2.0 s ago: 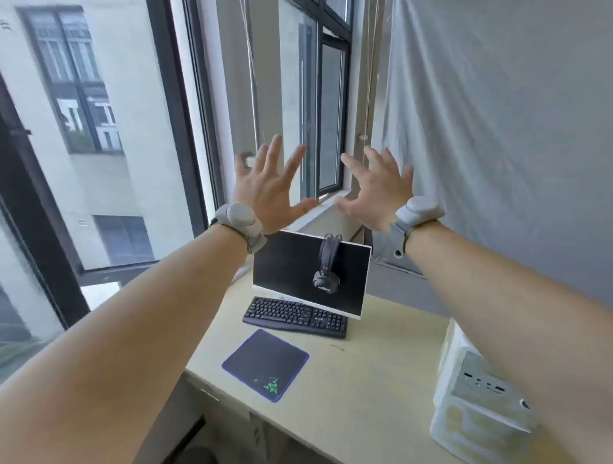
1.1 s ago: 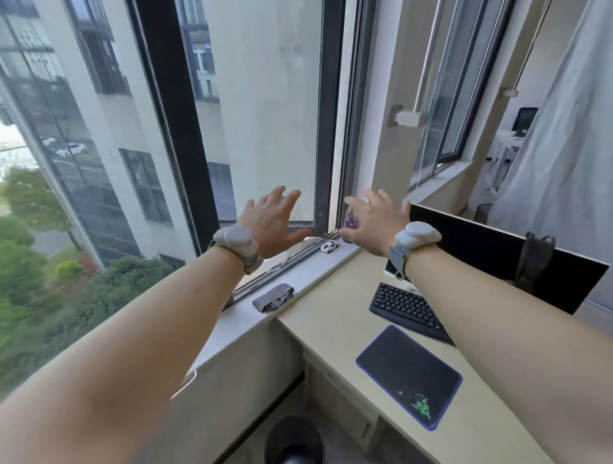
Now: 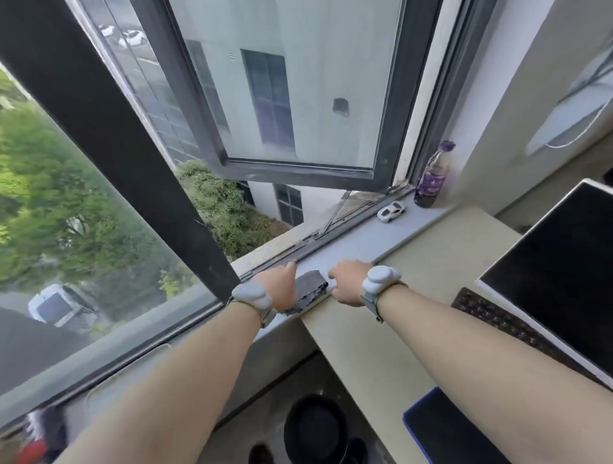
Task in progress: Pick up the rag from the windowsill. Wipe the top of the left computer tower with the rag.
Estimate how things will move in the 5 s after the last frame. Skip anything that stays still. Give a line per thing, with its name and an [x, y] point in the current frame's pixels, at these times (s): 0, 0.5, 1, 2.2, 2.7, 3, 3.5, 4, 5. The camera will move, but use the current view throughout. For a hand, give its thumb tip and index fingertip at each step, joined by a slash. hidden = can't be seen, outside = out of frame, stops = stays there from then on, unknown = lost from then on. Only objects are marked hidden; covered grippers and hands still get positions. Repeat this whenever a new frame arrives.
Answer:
dark gray rag: [307, 290] [306, 288] [331, 271] [427, 393] outside hidden hidden hidden hidden
left hand: [293, 288]/[287, 278] [278, 308]/[274, 312] [321, 253]/[333, 253] [402, 425]/[404, 423] outside unknown
right hand: [336, 287]/[332, 281] [335, 299]/[329, 291] [352, 260]/[345, 261] [454, 405]/outside outside unknown

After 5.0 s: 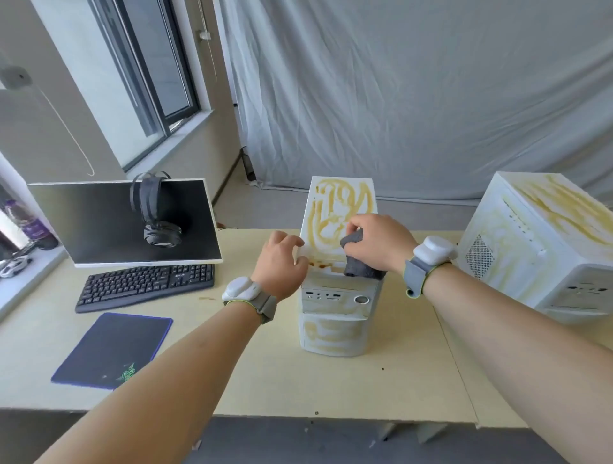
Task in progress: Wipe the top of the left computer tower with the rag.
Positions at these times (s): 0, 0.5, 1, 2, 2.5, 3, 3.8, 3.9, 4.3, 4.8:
dark gray rag: [360, 256] [338, 266] [329, 274] [316, 267] [322, 269] [336, 274] [336, 259] [354, 258] [341, 263] [336, 272]
left hand: [302, 257]/[301, 247] [320, 271]/[305, 253] [309, 276]/[301, 249] [289, 253]/[292, 255] [309, 275]/[306, 237] [311, 266]/[294, 265] [335, 271]/[306, 260] [334, 271]/[304, 260] [328, 276]/[301, 257] [310, 264]/[298, 255]
right hand: [351, 245]/[351, 241] [333, 251]/[324, 243] [322, 258]/[317, 263] [325, 266]/[315, 270] [332, 266]/[319, 268] [337, 264]/[321, 266] [352, 267]/[339, 278] [368, 259]/[361, 270] [353, 260]/[346, 272] [333, 259]/[327, 266]

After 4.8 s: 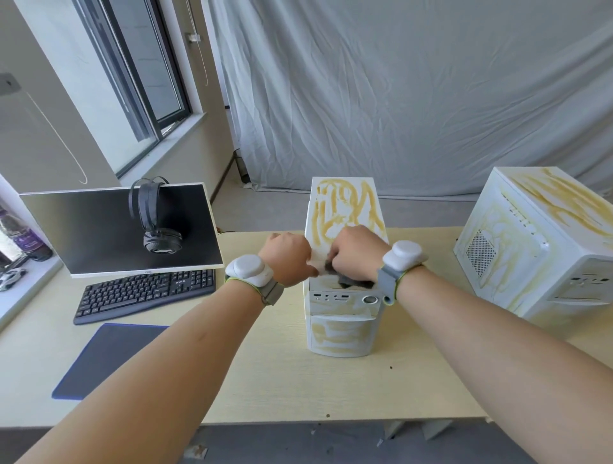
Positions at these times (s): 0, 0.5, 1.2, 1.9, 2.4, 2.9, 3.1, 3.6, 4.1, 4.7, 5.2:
dark gray rag: [347, 274] [371, 268] [374, 257] [363, 269] [369, 273] [343, 265] [385, 272] [314, 262] [318, 269] [327, 264] [320, 249]
left hand: [319, 266]/[306, 257] [319, 260]/[308, 264] [353, 270]/[329, 267] [326, 271]/[316, 263] [319, 264]/[308, 257] [329, 273]/[314, 260] [312, 270]/[306, 260] [278, 262]/[283, 253] [279, 264]/[295, 255] [293, 255]/[307, 241] [312, 266]/[308, 258]
right hand: [343, 261]/[336, 268] [373, 256]/[376, 266] [387, 260]/[385, 271] [379, 275]/[371, 283] [373, 257]/[377, 263] [358, 270]/[351, 278] [384, 257]/[383, 260] [327, 266]/[323, 275] [320, 256]/[310, 264] [329, 249]/[326, 251] [324, 241]/[325, 245]

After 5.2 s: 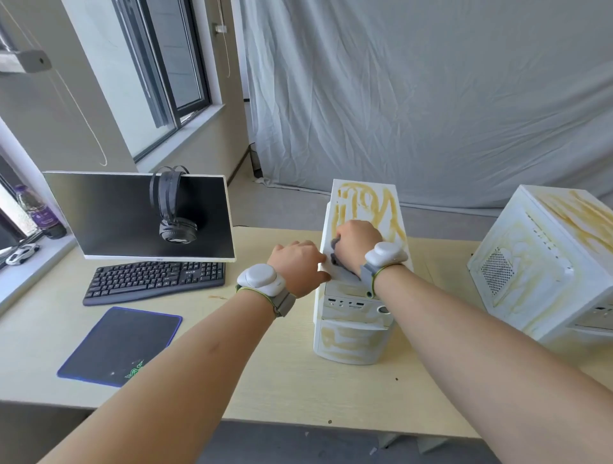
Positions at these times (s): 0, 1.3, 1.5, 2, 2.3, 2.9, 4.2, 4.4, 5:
dark gray rag: [337, 254] [346, 265] [390, 270] [402, 258] [401, 258] [413, 271] [351, 259] [367, 271] [379, 256]
left hand: [329, 270]/[324, 262] [334, 277]/[321, 272] [361, 273]/[325, 265] [372, 281]/[329, 258] [372, 281]/[328, 266] [364, 280]/[327, 261] [342, 283]/[319, 234] [342, 284]/[310, 233] [338, 283]/[312, 235]
right hand: [342, 246]/[343, 249] [356, 266]/[341, 270] [400, 266]/[400, 276] [413, 261]/[400, 264] [412, 258]/[398, 262] [410, 260]/[410, 265] [351, 251]/[348, 256] [361, 258]/[356, 263] [372, 246]/[363, 250]

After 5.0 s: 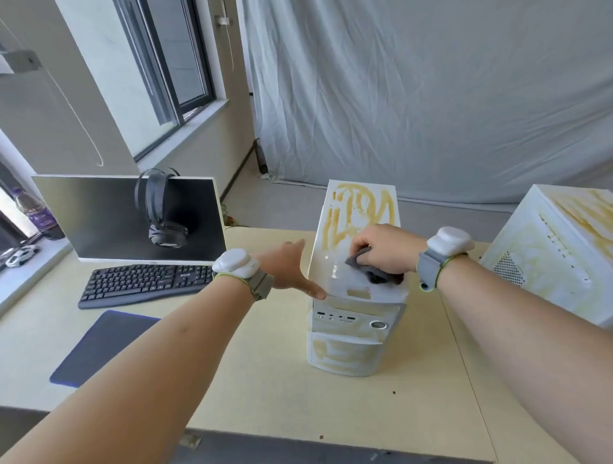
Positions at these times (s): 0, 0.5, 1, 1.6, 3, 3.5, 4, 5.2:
dark gray rag: [372, 269] [351, 264] [330, 268] [344, 280] [397, 278] [379, 267] [370, 271] [317, 249]
left hand: [326, 298]/[302, 243] [334, 288]/[320, 239] [334, 291]/[317, 230] [329, 277]/[306, 262] [332, 287]/[312, 259] [333, 282]/[312, 218] [331, 281]/[306, 222] [333, 277]/[311, 257]
right hand: [364, 258]/[355, 262] [359, 250]/[346, 238] [335, 263]/[318, 264] [346, 275]/[342, 275] [399, 269]/[407, 274] [380, 257]/[373, 261] [365, 264]/[359, 264] [319, 251]/[313, 254]

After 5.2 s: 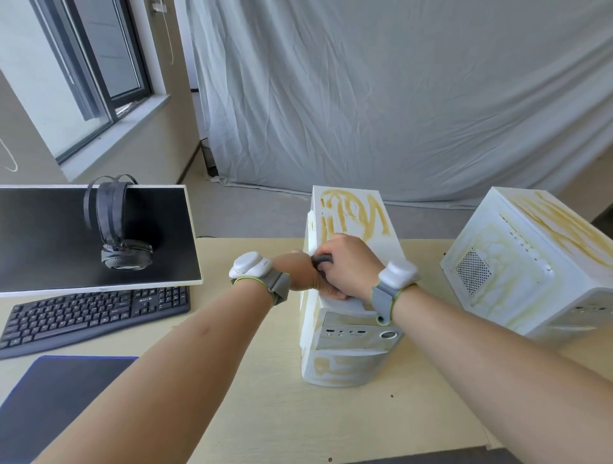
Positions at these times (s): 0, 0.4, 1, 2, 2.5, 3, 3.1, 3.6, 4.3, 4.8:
dark gray rag: [323, 262] [405, 268] [384, 258] [367, 259] [352, 272] [366, 258] [348, 256] [376, 276] [389, 274] [331, 295]
left hand: [344, 291]/[311, 269] [364, 292]/[324, 256] [356, 280]/[315, 260] [351, 286]/[301, 250] [345, 272]/[308, 232] [337, 282]/[296, 234] [339, 287]/[297, 237] [332, 285]/[299, 238] [321, 291]/[297, 249] [291, 274]/[277, 263]
right hand: [326, 265]/[319, 268] [403, 250]/[406, 250] [384, 244]/[386, 248] [365, 244]/[371, 246] [356, 273]/[339, 262] [370, 245]/[375, 249] [347, 243]/[357, 249] [369, 276]/[362, 273] [387, 262]/[389, 266] [327, 288]/[321, 290]

